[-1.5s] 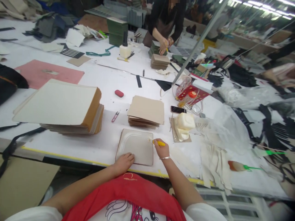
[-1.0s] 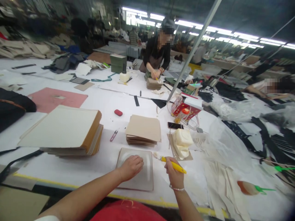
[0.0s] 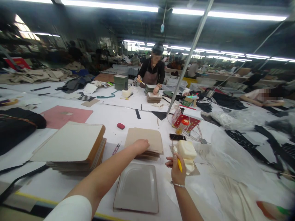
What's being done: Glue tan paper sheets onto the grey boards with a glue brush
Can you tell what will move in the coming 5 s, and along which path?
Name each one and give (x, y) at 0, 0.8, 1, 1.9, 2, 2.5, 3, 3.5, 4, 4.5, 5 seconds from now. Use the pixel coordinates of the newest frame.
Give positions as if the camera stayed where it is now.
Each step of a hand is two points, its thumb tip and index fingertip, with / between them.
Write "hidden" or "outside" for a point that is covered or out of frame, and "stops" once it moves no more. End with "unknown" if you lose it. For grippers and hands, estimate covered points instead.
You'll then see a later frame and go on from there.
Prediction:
yellow glue brush: (178, 161) (174, 158) (160, 149) (163, 193) (160, 191) (158, 186) (158, 185) (158, 183) (139, 168) (174, 182) (175, 194)
tan paper sheet: (144, 140) (147, 140) (145, 126) (139, 186) (138, 184) (138, 182) (137, 182) (137, 182) (139, 186) stops
left hand: (148, 150)/(147, 150) (147, 150)/(149, 146) (140, 131)/(143, 129) (121, 189)/(120, 193) (121, 186)/(120, 189) (120, 184)/(119, 187) (121, 184)/(120, 187) (119, 184)/(119, 182) (128, 190)/(131, 183) (129, 192)/(131, 185) (130, 193)/(131, 186)
right hand: (177, 158)/(176, 155) (168, 155)/(168, 152) (157, 150)/(156, 148) (159, 194)/(159, 194) (156, 190)/(157, 190) (153, 185)/(155, 184) (154, 186)/(155, 185) (153, 185)/(156, 183) (136, 164)/(134, 167) (171, 178)/(169, 178) (175, 195)/(172, 191)

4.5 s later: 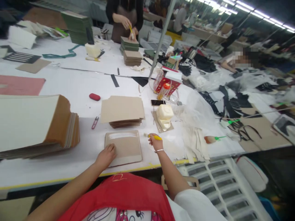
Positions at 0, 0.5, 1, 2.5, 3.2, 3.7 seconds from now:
yellow glue brush: (154, 137) (155, 145) (154, 149) (136, 133) (145, 137) (127, 151)
grey board: (23, 121) (23, 121) (23, 121) (23, 121) (23, 121) (82, 151)
cream fabric strip: (167, 143) (167, 143) (167, 143) (121, 134) stops
left hand: (115, 153)/(116, 148) (117, 154)/(117, 148) (131, 150)/(128, 145) (109, 135)/(109, 138) (50, 144)/(24, 136) (105, 173)/(111, 165)
right hand: (152, 135)/(150, 135) (154, 145)/(153, 143) (152, 149)/(151, 149) (133, 133)/(134, 131) (138, 138)/(141, 135) (119, 156)/(123, 150)

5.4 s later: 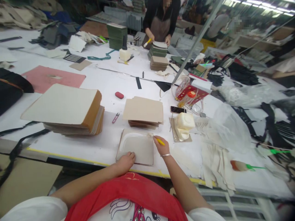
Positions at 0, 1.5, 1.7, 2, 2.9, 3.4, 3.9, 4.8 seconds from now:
yellow glue brush: (158, 140) (128, 152) (147, 144) (182, 141) (155, 136) (150, 121) (158, 153) (155, 143)
tan paper sheet: (143, 110) (143, 110) (143, 110) (146, 110) (123, 116) (109, 126) (135, 149) (136, 143)
right hand: (155, 140)/(153, 139) (124, 154)/(124, 155) (145, 141)/(142, 140) (180, 138)/(179, 131) (151, 136)/(152, 134) (147, 125)/(146, 121) (154, 151)/(155, 150) (152, 142)/(152, 143)

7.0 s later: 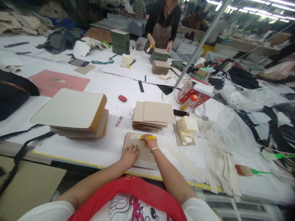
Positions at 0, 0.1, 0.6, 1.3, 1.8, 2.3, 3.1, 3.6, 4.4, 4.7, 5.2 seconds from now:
yellow glue brush: (147, 137) (156, 140) (185, 143) (181, 153) (176, 158) (179, 156) (171, 153) (158, 140) (158, 138) (158, 138) (168, 149)
cream fabric strip: (181, 158) (181, 158) (181, 158) (181, 158) (181, 158) (182, 161) (151, 149) (142, 138) stops
left hand: (137, 157)/(140, 150) (137, 157)/(140, 150) (154, 135)/(156, 131) (156, 134)/(157, 127) (156, 162)/(158, 157) (168, 156)/(171, 149) (148, 144)/(147, 145) (131, 136)/(129, 140) (131, 136)/(129, 139) (131, 136)/(129, 139) (106, 141)/(101, 136)
right hand: (147, 137)/(147, 135) (153, 138)/(151, 138) (181, 140)/(178, 138) (178, 154)/(178, 152) (175, 159)/(172, 156) (175, 156)/(175, 154) (166, 155)/(167, 152) (155, 140)/(156, 138) (155, 139)/(156, 137) (155, 139)/(156, 137) (163, 148)/(165, 145)

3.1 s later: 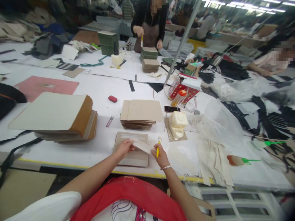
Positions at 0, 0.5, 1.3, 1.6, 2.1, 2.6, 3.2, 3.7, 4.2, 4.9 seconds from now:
yellow glue brush: (158, 149) (147, 137) (148, 135) (148, 135) (156, 145) (146, 148) (151, 153) (150, 143) (118, 158) (145, 136)
grey board: (50, 111) (50, 111) (50, 111) (50, 111) (50, 111) (52, 116) (131, 149) (127, 150) stops
cream fabric strip: (142, 146) (132, 136) (132, 136) (132, 135) (131, 136) (131, 136) hidden hidden hidden hidden
left hand: (135, 141)/(135, 142) (120, 135)/(119, 139) (120, 135)/(118, 138) (120, 135)/(118, 138) (88, 141)/(83, 136) (57, 137)/(61, 133) (135, 169)/(137, 165) (130, 165)/(133, 159) unknown
right hand: (153, 150)/(155, 147) (144, 137)/(145, 135) (144, 136)/(146, 134) (144, 136)/(146, 134) (151, 144)/(154, 141) (140, 149)/(142, 146) (146, 154)/(148, 152) (145, 144)/(145, 138) (113, 160)/(113, 157) (143, 132)/(141, 138)

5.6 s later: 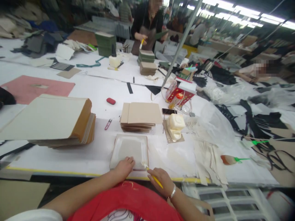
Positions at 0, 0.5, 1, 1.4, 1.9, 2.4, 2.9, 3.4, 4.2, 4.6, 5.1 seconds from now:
yellow glue brush: (153, 177) (173, 147) (164, 122) (152, 125) (155, 131) (167, 140) (161, 101) (154, 152) (149, 150) stops
tan paper sheet: (145, 113) (146, 114) (144, 115) (137, 102) (122, 123) (113, 132) (120, 145) (131, 144) (130, 149) stops
tan paper sheet: hidden hidden hidden (147, 115) (149, 131) (149, 139) (149, 114) (145, 114) stops
left hand: (131, 168)/(133, 164) (146, 126)/(149, 117) (140, 128)/(141, 122) (135, 111)/(137, 109) (121, 137)/(119, 132) (115, 145)/(111, 139) (115, 157)/(112, 155) (126, 154)/(125, 153) (113, 150)/(113, 153) stops
right hand: (152, 176)/(148, 172) (170, 143)/(168, 140) (161, 122)/(161, 120) (149, 126)/(150, 124) (148, 129)/(150, 125) (160, 137)/(164, 136) (158, 104)/(159, 102) (148, 153)/(151, 152) (144, 152)/(146, 152) stops

